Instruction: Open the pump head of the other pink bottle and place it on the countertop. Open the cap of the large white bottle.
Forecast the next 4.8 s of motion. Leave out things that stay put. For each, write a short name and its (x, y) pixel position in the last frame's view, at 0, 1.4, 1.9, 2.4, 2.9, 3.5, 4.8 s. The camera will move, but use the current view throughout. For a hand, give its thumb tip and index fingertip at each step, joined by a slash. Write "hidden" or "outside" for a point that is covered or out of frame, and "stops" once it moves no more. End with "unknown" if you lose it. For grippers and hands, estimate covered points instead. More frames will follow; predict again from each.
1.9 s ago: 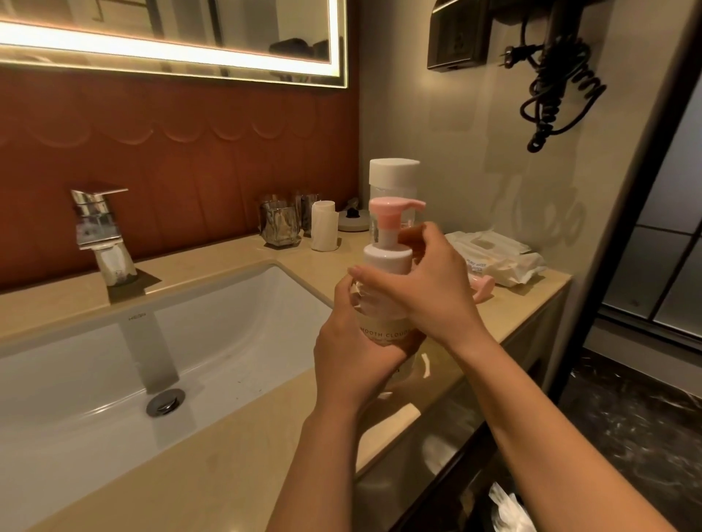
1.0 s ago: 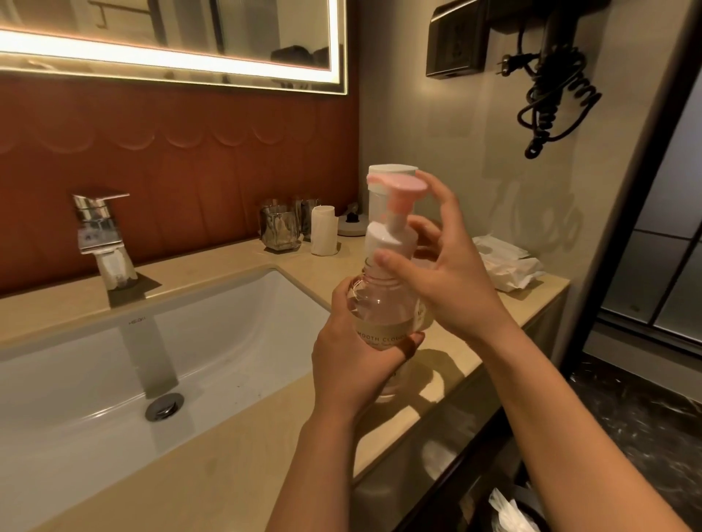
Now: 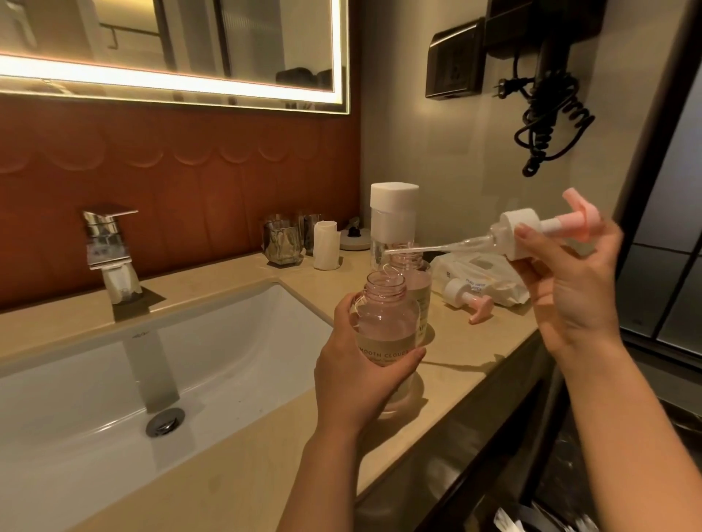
pink and white pump head: (537, 230) hidden (442, 310) stops
large clear-white bottle: (392, 236) (392, 236) (392, 236) (394, 230) (365, 202) (213, 348) (184, 408)
white rounded-square cap: (394, 196) (394, 196) (394, 196) (387, 192) (346, 126) (184, 164) (185, 237)
left hand: (431, 354)/(368, 289) (433, 353)/(365, 284) (420, 339)/(344, 275) (423, 338)/(340, 273) (342, 278)/(278, 253) (308, 311)/(233, 251) (266, 371)/(209, 293)
right hand: (520, 229)/(566, 192) (437, 315)/(432, 276) (398, 182)/(420, 150) (362, 199)/(392, 185) (305, 143)/(330, 125) (94, 139)/(169, 159) (12, 171)/(230, 215)

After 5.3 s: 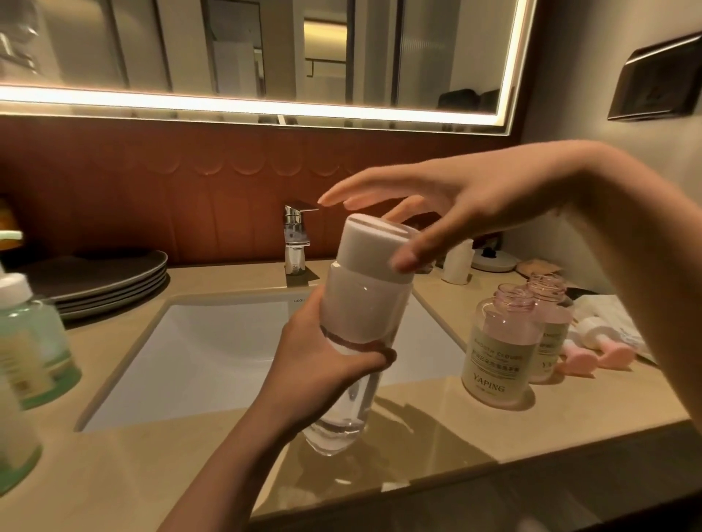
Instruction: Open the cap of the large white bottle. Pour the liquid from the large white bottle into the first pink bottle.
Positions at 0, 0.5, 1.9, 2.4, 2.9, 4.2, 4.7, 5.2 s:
pink translucent bottle: (501, 348) (501, 348) (501, 348) (505, 347) (503, 354) (517, 359) stops
large clear-white bottle: (352, 351) (346, 350) (382, 309) (405, 305) (406, 307) (438, 307) (443, 307) (435, 304)
white rounded-square cap: (376, 246) (369, 246) (383, 439) stops
left hand: (396, 355)/(369, 290) (385, 353)/(358, 289) (413, 317)/(381, 261) (428, 316)/(404, 263) (429, 316)/(406, 261) (452, 333)/(452, 272) (459, 335)/(458, 270) (450, 333)/(455, 265)
right hand: (371, 266)/(316, 211) (347, 259)/(333, 220) (525, 363)/(552, 325) (471, 367)/(539, 318) (481, 374)/(527, 314) (482, 388)/(540, 303) (474, 389)/(540, 306) (475, 387)/(538, 307)

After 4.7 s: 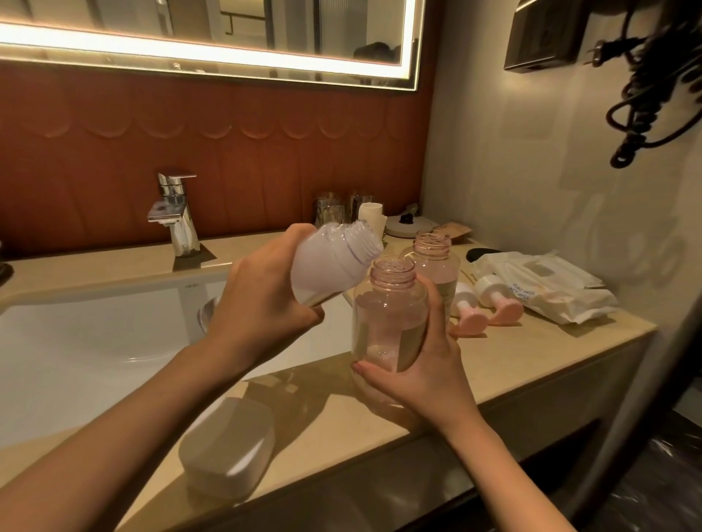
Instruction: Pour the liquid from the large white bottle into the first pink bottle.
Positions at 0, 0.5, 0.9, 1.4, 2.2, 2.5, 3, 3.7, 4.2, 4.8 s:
large clear-white bottle: (301, 279) (293, 276) (288, 268) (284, 260) (283, 252) (282, 251) stops
left hand: (331, 309)/(324, 233) (323, 307)/(322, 228) (316, 301)/(324, 222) (310, 297)/(326, 220) (303, 292)/(327, 214) (302, 290)/(327, 210) (302, 287)/(327, 210) stops
right hand: (345, 368)/(412, 267) (349, 365)/(411, 269) (346, 366)/(414, 267) (346, 367)/(418, 267) (347, 368)/(417, 267) (349, 367)/(414, 269) (350, 368)/(412, 270) (349, 367)/(412, 269) (348, 368)/(410, 268) (400, 326)/(414, 261)

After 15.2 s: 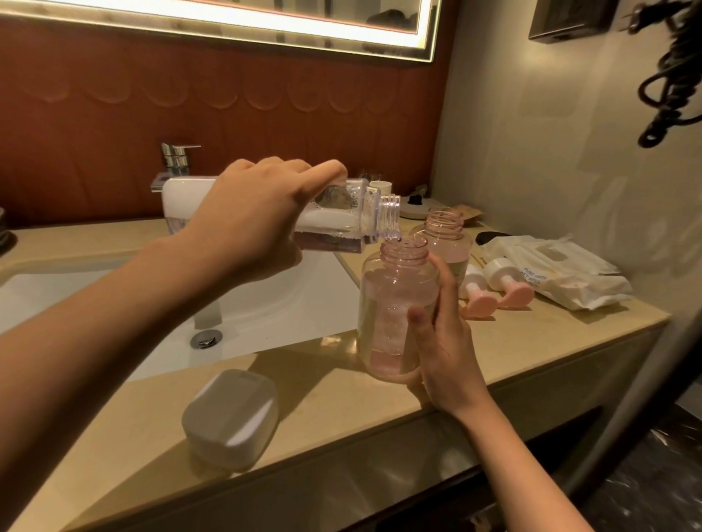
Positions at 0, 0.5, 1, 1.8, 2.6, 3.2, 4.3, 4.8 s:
large clear-white bottle: (283, 212) (282, 211) (283, 211) (283, 210) (282, 211) (283, 212) (299, 260) (220, 266)
left hand: (305, 236)/(344, 165) (302, 236)/(343, 165) (301, 235)/(343, 164) (301, 234)/(342, 165) (299, 234)/(340, 170) (300, 240)/(340, 172) (323, 298)/(328, 211) (251, 303)/(235, 199)
right hand: (410, 298)/(421, 240) (411, 298)/(422, 240) (411, 298)/(420, 242) (412, 299)/(422, 241) (418, 295)/(422, 242) (418, 296)/(422, 241) (432, 297)/(431, 241) (419, 261)/(472, 207)

